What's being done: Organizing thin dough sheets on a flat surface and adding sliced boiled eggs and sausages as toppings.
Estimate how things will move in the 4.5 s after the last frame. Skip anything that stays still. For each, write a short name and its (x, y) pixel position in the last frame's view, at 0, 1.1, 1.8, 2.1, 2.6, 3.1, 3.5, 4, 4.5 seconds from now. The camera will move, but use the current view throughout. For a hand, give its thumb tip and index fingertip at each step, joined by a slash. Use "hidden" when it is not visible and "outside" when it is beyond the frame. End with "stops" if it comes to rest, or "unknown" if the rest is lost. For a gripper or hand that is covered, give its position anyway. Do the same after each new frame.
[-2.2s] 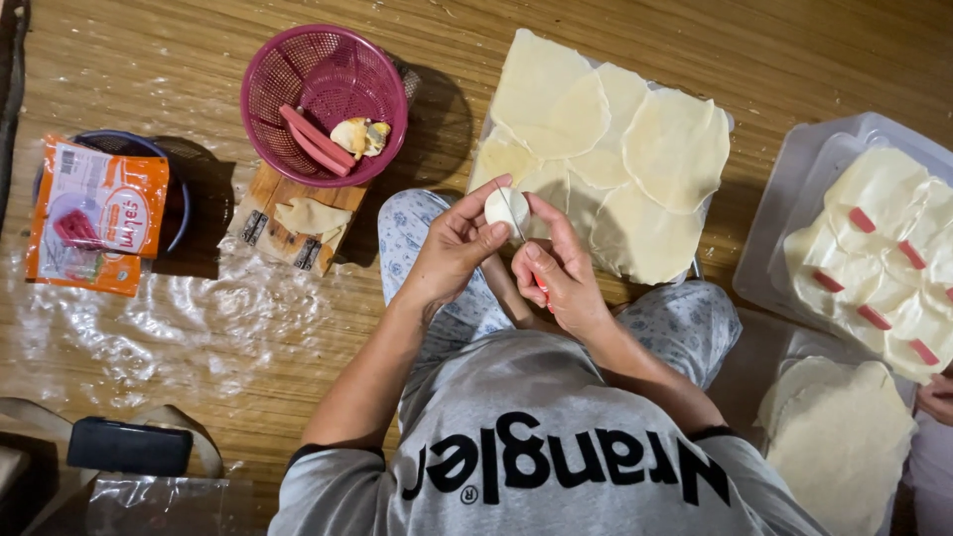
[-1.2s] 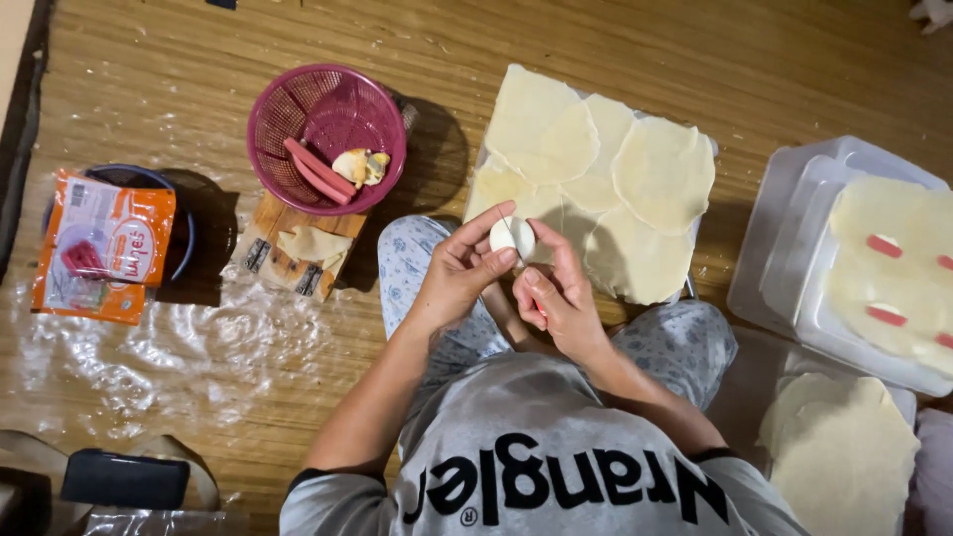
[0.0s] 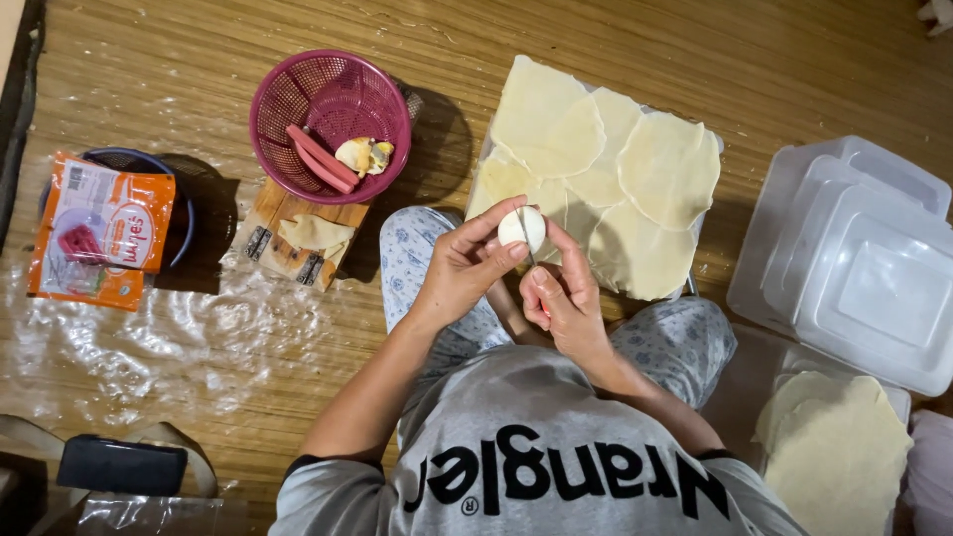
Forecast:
red-handled knife: (535, 271) (534, 277) (560, 254) (582, 267) (583, 250) (602, 232) (549, 204) (555, 197) (564, 168)
peeled boiled egg: (521, 231) (520, 236) (559, 199) (584, 216) (575, 197) (530, 181) (528, 190) (531, 190) (534, 165)
boiled egg half: hidden hidden (438, 159) (350, 96) (379, 82) stops
left hand: (523, 249)/(516, 196) (525, 250)/(511, 203) (451, 174)/(449, 139) (359, 102)/(346, 94) (455, 105)/(442, 79) (527, 173)/(531, 162) (534, 200)/(531, 171) (529, 200)/(530, 174) (532, 171)/(528, 153)
right hand: (536, 268)/(541, 217) (532, 263)/(541, 216) (569, 234)/(557, 201) (592, 247)/(575, 230) (588, 207)/(591, 255) (600, 192)/(589, 232) (554, 209)/(551, 177) (563, 205)/(554, 175) (576, 170)/(577, 126)

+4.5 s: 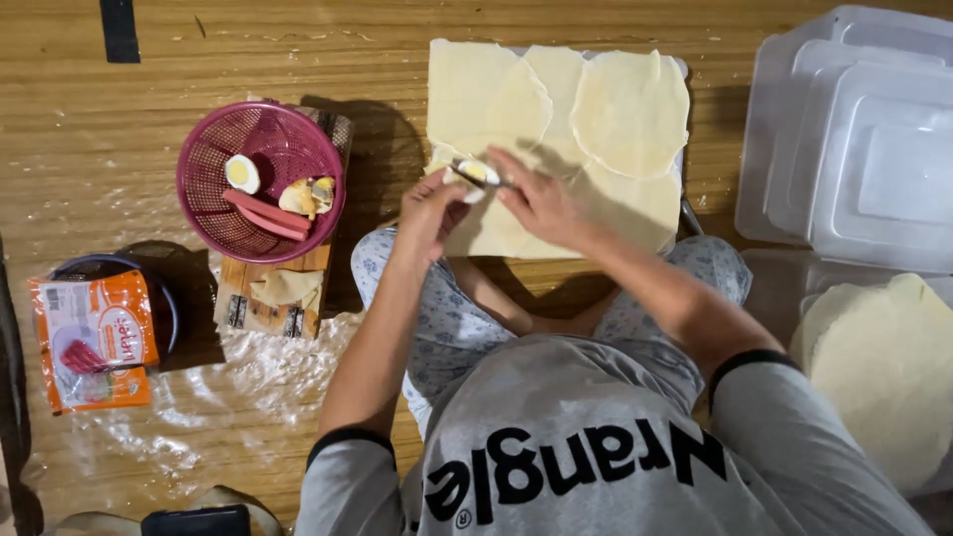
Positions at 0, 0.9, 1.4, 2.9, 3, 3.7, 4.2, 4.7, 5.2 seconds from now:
red-handled knife: (491, 183) (504, 134) (544, 136) (538, 174) (546, 164) (558, 157) (570, 152) (534, 202) (535, 206)
peeled boiled egg: (469, 180) (461, 141) hidden (493, 182) (473, 171) hidden hidden (515, 191) (520, 194)
boiled egg slice: hidden hidden hidden (557, 163) (575, 163) (576, 158) (588, 140) stops
left hand: (466, 189)/(461, 168) (455, 141)/(474, 139) (477, 143)/(457, 118) (504, 177)/(497, 164) (509, 165)/(496, 160) (526, 162)/(533, 158) (524, 166)/(524, 152) (516, 204)/(530, 163) (519, 207)/(534, 169)
right hand: (504, 181)/(493, 136) (520, 149)/(488, 127) (549, 146)/(535, 105) (546, 184)/(530, 157) (565, 175)/(546, 150) (576, 171)/(553, 147) (590, 164)/(566, 134) (539, 222)/(528, 192) (547, 221)/(531, 189)

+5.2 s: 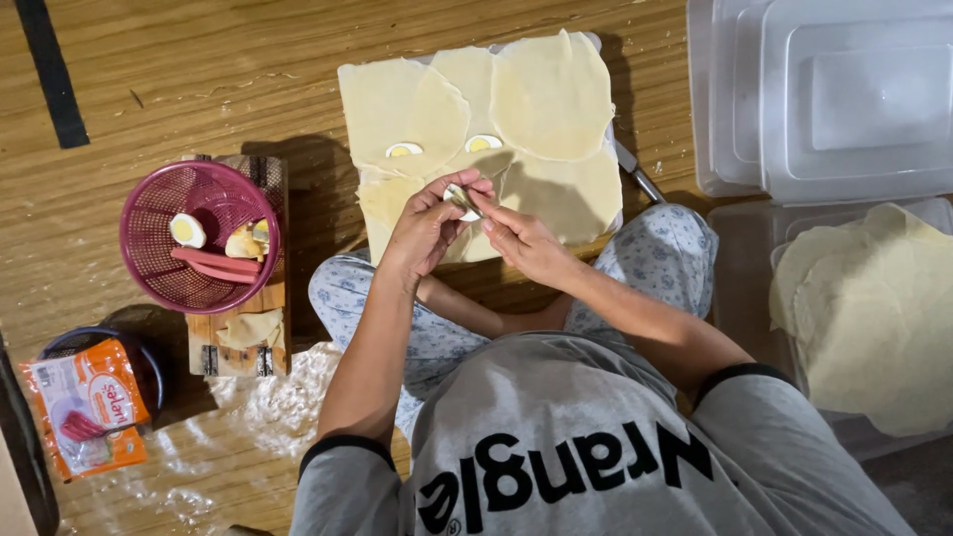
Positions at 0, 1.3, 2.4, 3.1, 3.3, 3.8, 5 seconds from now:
red-handled knife: (476, 210) (566, 150) (523, 209) (498, 218) (497, 219) (507, 222) (575, 203)
peeled boiled egg: (462, 201) hidden (497, 207) (483, 212) (483, 213) (498, 215) hidden
boiled egg slice: hidden (545, 152) (541, 123) stops
left hand: (462, 215)/(471, 174) (523, 159)/(531, 153) (492, 215)/(496, 179) (482, 212)/(482, 184) (482, 211)/(482, 184) (500, 214)/(499, 187) (540, 218)/(543, 215)
right hand: (491, 223)/(469, 194) (575, 159)/(551, 135) (531, 217)/(515, 193) (507, 235)/(492, 203) (508, 235)/(491, 204) (521, 237)/(508, 204) (593, 211)/(560, 196)

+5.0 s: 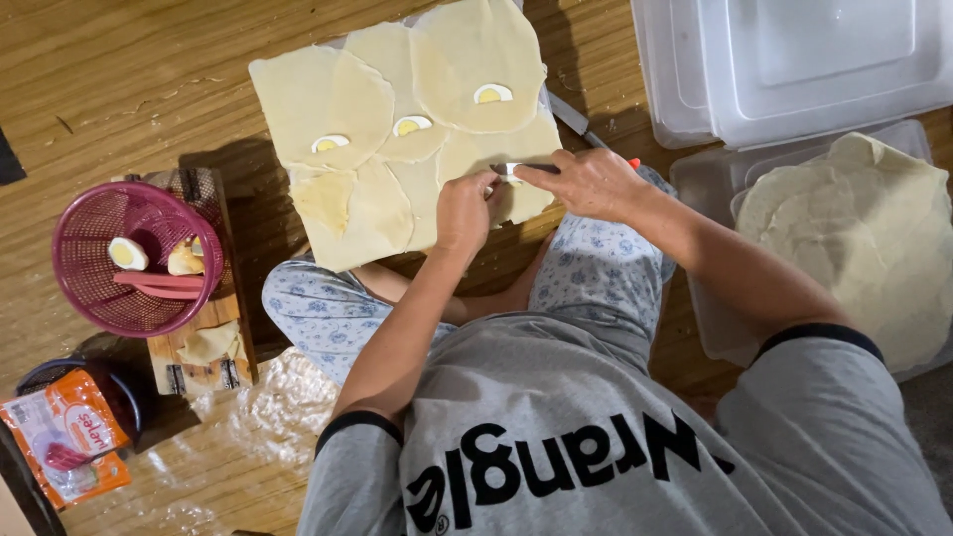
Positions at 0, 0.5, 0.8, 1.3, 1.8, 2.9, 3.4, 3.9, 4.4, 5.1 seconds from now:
red-handled knife: (536, 170) (486, 199) (453, 219) (437, 221) (430, 223) (427, 188) (464, 191) (454, 189) (478, 173) (495, 173)
peeled boiled egg: hidden (459, 199) (434, 210) (418, 215) (413, 218) (354, 219) (392, 214) (396, 215) (381, 215) (359, 215)
boiled egg slice: hidden hidden hidden hidden hidden (355, 205) (405, 208) stops
left hand: (500, 191)/(503, 186) (465, 207)/(466, 172) (434, 210)/(436, 175) (419, 211)/(422, 176) (415, 217)/(418, 181) (372, 206)/(375, 196) (412, 206)/(418, 197) (415, 207)/(419, 200) (413, 210)/(405, 207) (364, 225)/(374, 201)
right hand: (555, 177)/(519, 164) (541, 193)/(525, 160) (465, 228)/(445, 201) (448, 231)/(430, 203) (443, 234)/(422, 206) (444, 199)/(409, 178) (465, 200)/(438, 181) (462, 198)/(432, 183) (487, 180)/(457, 149) (504, 186)/(484, 144)

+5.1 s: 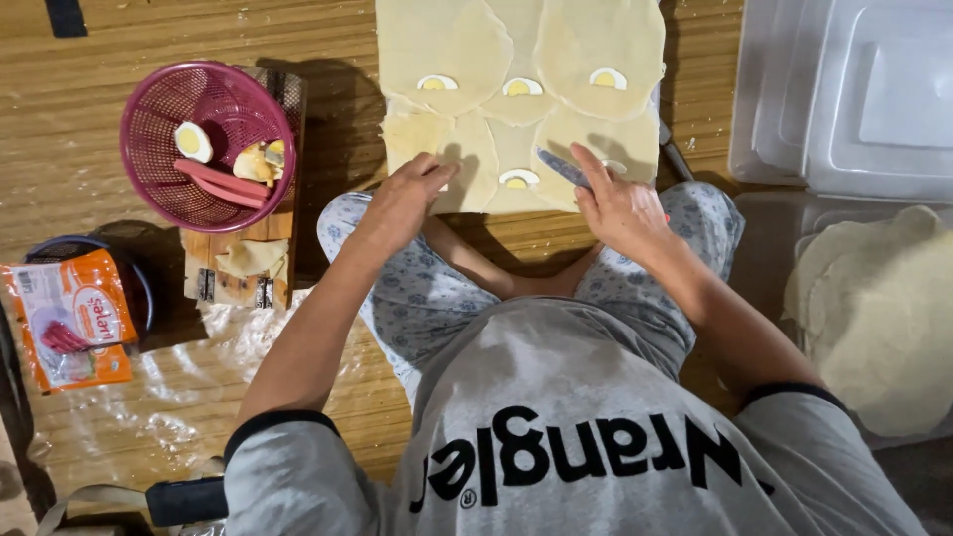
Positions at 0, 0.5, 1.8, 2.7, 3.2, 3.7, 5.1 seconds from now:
red-handled knife: (578, 177) (595, 184) (581, 220) (499, 225) (505, 232) (505, 234) (491, 232)
peeled boiled egg: (444, 185) (446, 182) (461, 194) hidden hidden hidden hidden
pink sausage: (222, 177) (222, 177) (222, 177) (450, 189) stops
left hand: (441, 196)/(457, 176) (443, 193)/(447, 179) (192, 162)/(202, 169) (453, 196)/(455, 175) (454, 199)/(456, 183) (455, 204)/(457, 185) (448, 181)/(453, 156)
right hand: (584, 192)/(575, 147) (595, 199)/(595, 150) (564, 229)/(568, 211) (490, 212)/(471, 186) (494, 215)/(477, 188) stops

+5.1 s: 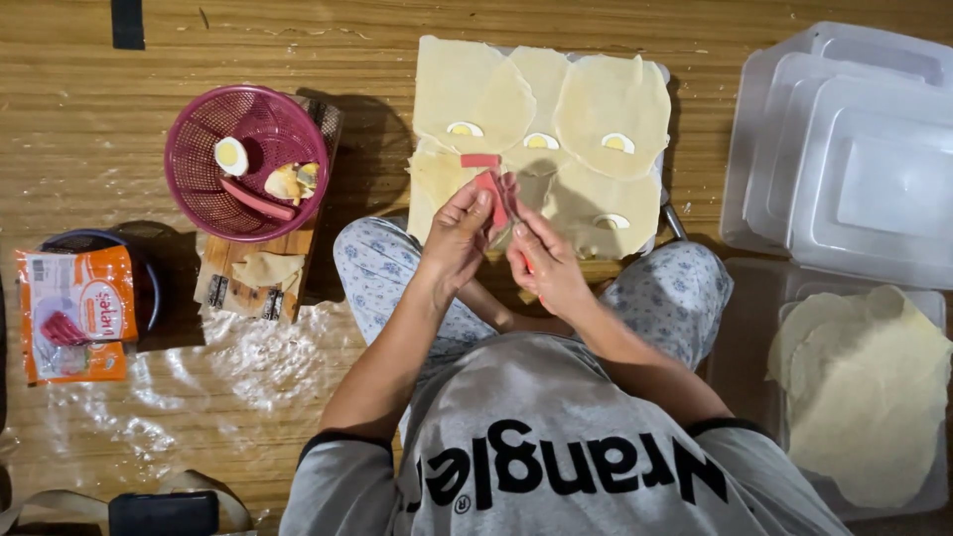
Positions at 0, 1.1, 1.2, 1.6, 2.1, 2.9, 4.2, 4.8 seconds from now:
red-handled knife: (520, 241) (508, 236) (507, 235) (523, 203) (492, 222) (496, 225) (542, 204) (534, 211)
pink sausage: (490, 198) (486, 205) (486, 206) (471, 196) (476, 201) (480, 203) (505, 166) (501, 169)
left hand: (487, 190)/(492, 169) (485, 203)/(487, 173) (485, 202)/(487, 174) (466, 193)/(466, 170) (470, 197)/(473, 168) (481, 202)/(481, 175) (500, 161)/(494, 159) (491, 163)/(502, 148)
right hand: (519, 229)/(512, 198) (506, 229)/(500, 194) (505, 231)/(499, 197) (526, 198)/(512, 167) (498, 227)/(489, 197) (509, 230)/(501, 199) (543, 185)/(533, 162) (539, 199)/(532, 167)

